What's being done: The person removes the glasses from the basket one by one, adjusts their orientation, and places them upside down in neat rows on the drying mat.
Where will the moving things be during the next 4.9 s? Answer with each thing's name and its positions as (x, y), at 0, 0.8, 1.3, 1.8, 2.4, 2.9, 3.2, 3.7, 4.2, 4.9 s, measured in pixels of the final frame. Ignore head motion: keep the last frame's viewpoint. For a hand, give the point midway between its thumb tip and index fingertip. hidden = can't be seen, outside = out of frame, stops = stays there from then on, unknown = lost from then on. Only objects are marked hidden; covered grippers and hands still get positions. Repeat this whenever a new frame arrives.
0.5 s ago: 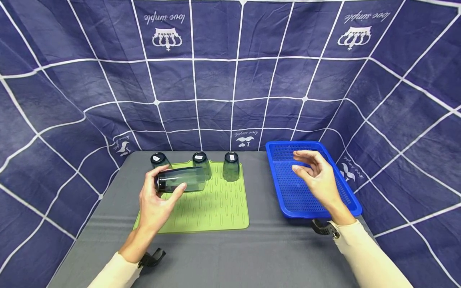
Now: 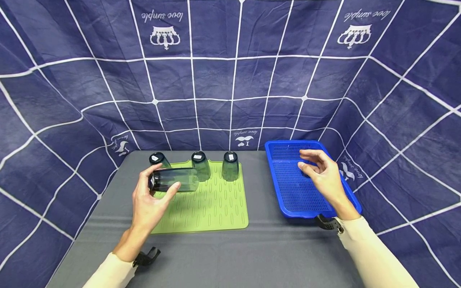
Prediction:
dark green translucent glass: (174, 180) (167, 181) (164, 183) (161, 185) (158, 187) stops
left hand: (164, 177) (156, 176) (152, 178) stops
right hand: (300, 159) (309, 157) (312, 155) (315, 153) (314, 151) stops

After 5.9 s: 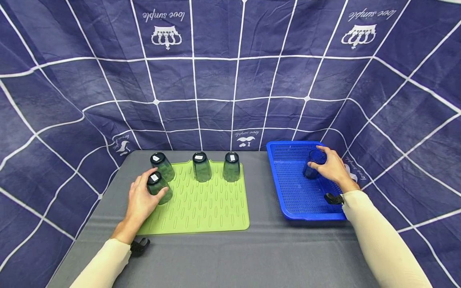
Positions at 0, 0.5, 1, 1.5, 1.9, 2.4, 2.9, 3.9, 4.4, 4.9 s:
dark green translucent glass: (315, 164) (315, 164) (315, 164) (315, 165) (313, 164) (310, 164) (307, 166) (303, 168) (301, 168) (294, 169)
right hand: (313, 155) (314, 156) (315, 156) (314, 156) (313, 156) (309, 156) (306, 158) (303, 160) (301, 160) (294, 162)

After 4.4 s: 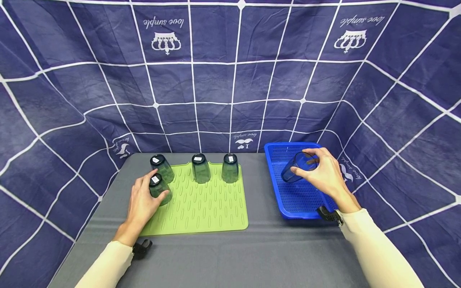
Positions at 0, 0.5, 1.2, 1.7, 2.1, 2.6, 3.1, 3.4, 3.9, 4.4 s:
dark green translucent glass: (297, 167) (290, 168) (278, 172) (272, 175) (268, 176) (264, 178) (260, 180) (257, 182) (254, 184) (252, 184)
left hand: (155, 182) (155, 182) (156, 181) (157, 180) (160, 178) (170, 177) (178, 178) (183, 180) (193, 182) (204, 182)
right hand: (297, 160) (291, 162) (281, 166) (276, 170) (273, 171) (270, 172) (267, 175) (266, 177) stops

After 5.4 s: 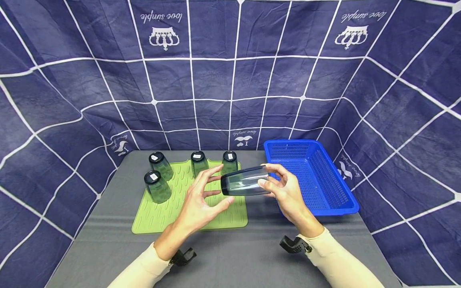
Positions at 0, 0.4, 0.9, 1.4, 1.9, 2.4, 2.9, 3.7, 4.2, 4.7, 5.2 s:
dark green translucent glass: (245, 182) (243, 182) (241, 183) (239, 186) (237, 188) (230, 188) (219, 187) (206, 184) (202, 185) stops
left hand: (225, 184) (232, 186) (234, 187) (233, 189) (230, 191) (223, 189) (207, 185) (198, 181) (197, 179) stops
right hand: (259, 176) (256, 177) (254, 178) (252, 179) (251, 182) (252, 182) (255, 182) (264, 179) (267, 178) (268, 181) (268, 182)

